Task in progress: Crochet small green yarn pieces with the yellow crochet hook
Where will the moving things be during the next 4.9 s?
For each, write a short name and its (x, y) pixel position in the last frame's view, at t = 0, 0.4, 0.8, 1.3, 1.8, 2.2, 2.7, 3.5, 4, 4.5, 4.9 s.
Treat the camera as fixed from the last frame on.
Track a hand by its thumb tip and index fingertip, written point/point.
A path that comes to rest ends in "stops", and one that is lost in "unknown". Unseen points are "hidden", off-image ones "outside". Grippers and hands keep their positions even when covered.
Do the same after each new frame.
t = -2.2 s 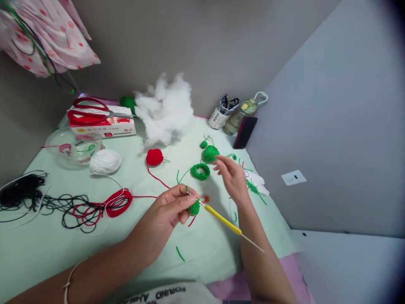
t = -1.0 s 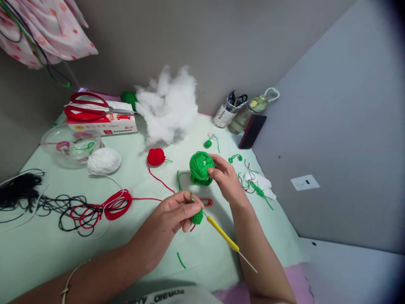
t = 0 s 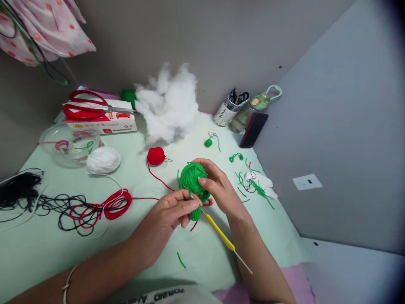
yellow crochet hook: (220, 232) (220, 239) (218, 234) (219, 235) (212, 218) (243, 227) (242, 231) (251, 258) (254, 225) (255, 217) (249, 208)
green yarn ball: (193, 178) (193, 182) (193, 179) (194, 180) (188, 157) stops
small green crochet piece: (196, 214) (196, 214) (193, 210) (195, 211) (186, 201) (203, 214) (201, 215) (200, 213) (203, 214) (200, 209) (204, 212)
left hand: (203, 198)/(199, 206) (203, 198)/(200, 207) (200, 192)/(194, 203) (202, 194)/(199, 203) (192, 186)/(185, 191) (207, 212)/(208, 195) (206, 216)/(203, 184) (200, 213)/(202, 194) (205, 211)/(205, 188) (201, 204)/(205, 189) (205, 207)/(208, 191)
right hand: (198, 179)/(192, 164) (202, 186)/(188, 168) (204, 184)/(190, 167) (200, 181)/(190, 167) (197, 187)/(196, 167) (214, 215)/(209, 214) (217, 216)/(210, 214) (217, 232)/(204, 231) (230, 214)/(216, 216) (232, 206)/(217, 208) (233, 202)/(217, 206)

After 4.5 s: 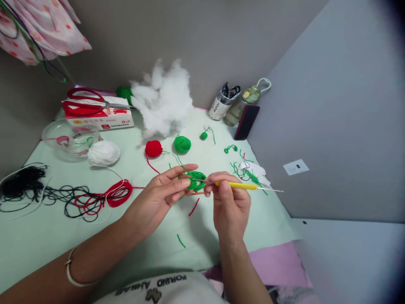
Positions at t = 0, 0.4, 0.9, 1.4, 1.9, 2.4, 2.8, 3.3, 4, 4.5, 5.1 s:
yellow crochet hook: (238, 185) (234, 179) (209, 221) (228, 192) (229, 182) (236, 200) (237, 185) (208, 217) (242, 188) (236, 179) (232, 185)
right hand: (219, 179)/(207, 181) (220, 176)/(207, 181) (195, 195)/(186, 186) (203, 183)/(194, 178) (211, 177)/(203, 177) (210, 191)/(199, 185) (220, 181)/(209, 181) (198, 193)/(188, 185) (219, 181)/(209, 179) (221, 177)/(208, 181) (215, 180)/(205, 180)

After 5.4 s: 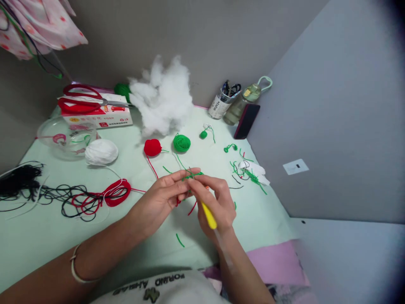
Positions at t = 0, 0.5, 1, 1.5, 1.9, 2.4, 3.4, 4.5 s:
yellow crochet hook: (209, 215) (235, 178) (210, 217) (213, 213) (229, 186) (238, 200) (229, 185) (241, 194)
small green crochet piece: (190, 177) (198, 185) (190, 178) (189, 176) (197, 186) stops
right hand: (199, 191)/(190, 183) (221, 176)/(210, 178) (199, 192)/(190, 186) (199, 189)/(191, 182) (212, 180)/(203, 180) (209, 192)/(199, 185) (212, 179)/(202, 179) (217, 188)/(206, 186)

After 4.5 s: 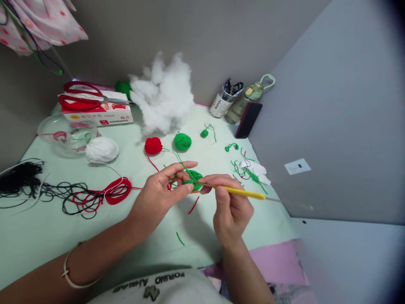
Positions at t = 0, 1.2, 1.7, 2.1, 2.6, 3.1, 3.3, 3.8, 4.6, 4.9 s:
yellow crochet hook: (242, 193) (234, 185) (239, 199) (241, 186) (244, 183) (238, 177) (242, 187) (210, 216) (234, 189) (241, 195)
small green crochet piece: (196, 185) (196, 183) (195, 186) (195, 181) (191, 177) (194, 182) (194, 183) (189, 177) (196, 181) (194, 179)
left hand: (195, 183)/(196, 165) (198, 180)/(202, 167) (195, 182)/(196, 165) (196, 179)/(199, 163) (192, 173)/(198, 166) (196, 179)/(199, 166) stops
right hand: (218, 186)/(207, 184) (214, 178)/(204, 177) (212, 191)/(200, 186) (219, 179)/(207, 180) (222, 177)/(211, 176) (224, 174)/(211, 178) (219, 183)/(207, 182) (199, 191)/(191, 184) (214, 181)/(205, 178) (219, 185)/(209, 181)

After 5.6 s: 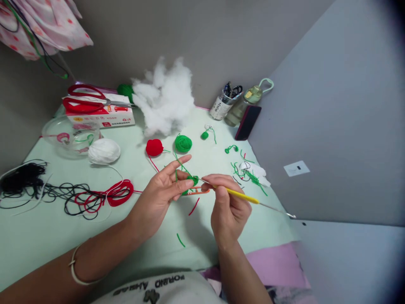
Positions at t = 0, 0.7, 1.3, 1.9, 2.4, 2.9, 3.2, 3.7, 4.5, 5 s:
yellow crochet hook: (239, 195) (243, 184) (241, 187) (233, 186) (238, 178) (239, 179) (236, 179) (241, 180) stops
left hand: (197, 176)/(191, 154) (199, 181)/(194, 157) (199, 179)/(201, 164) (199, 177)/(201, 165) (198, 180)/(198, 167) (197, 180)/(199, 167) (199, 179)/(200, 165) (203, 181)/(202, 174) (200, 182)/(198, 183) (200, 182)/(201, 176)
right hand: (220, 186)/(208, 184) (225, 182)/(212, 183) (222, 182)/(210, 182) (216, 180)/(206, 179) (224, 174)/(212, 177) (224, 175)/(212, 177) (221, 175)/(209, 176) (226, 174)/(215, 176) (227, 178)/(215, 179) (226, 178)/(214, 181)

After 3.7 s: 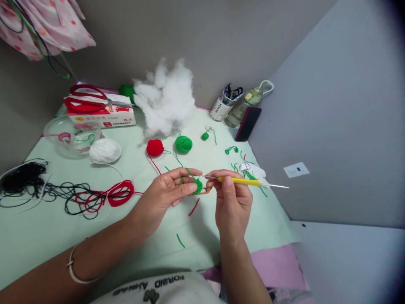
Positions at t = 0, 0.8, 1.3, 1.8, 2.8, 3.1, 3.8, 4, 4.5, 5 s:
yellow crochet hook: (240, 181) (243, 182) (242, 182) (242, 185) (233, 183) (232, 183) (241, 186) (240, 196) (235, 199) (238, 197)
small green crochet piece: (197, 187) (197, 185) (198, 186) (198, 186) (197, 186) (198, 185) (194, 181) stops
left hand: (203, 182)/(203, 174) (201, 182)/(198, 184) (200, 182)/(201, 176) (200, 185)/(200, 166) (200, 182)/(202, 167) (201, 183)/(202, 167) (195, 181)/(196, 166) (195, 181)/(195, 166) (194, 181)/(196, 169) (197, 179)/(195, 166)
right hand: (226, 175)/(215, 176) (226, 179)/(215, 180) (226, 179)/(214, 181) (224, 182)/(213, 184) (215, 179)/(207, 179) (214, 178)/(205, 177) (218, 182)/(209, 181) (213, 187)/(205, 184) (207, 189)/(198, 185) (210, 187)/(200, 187)

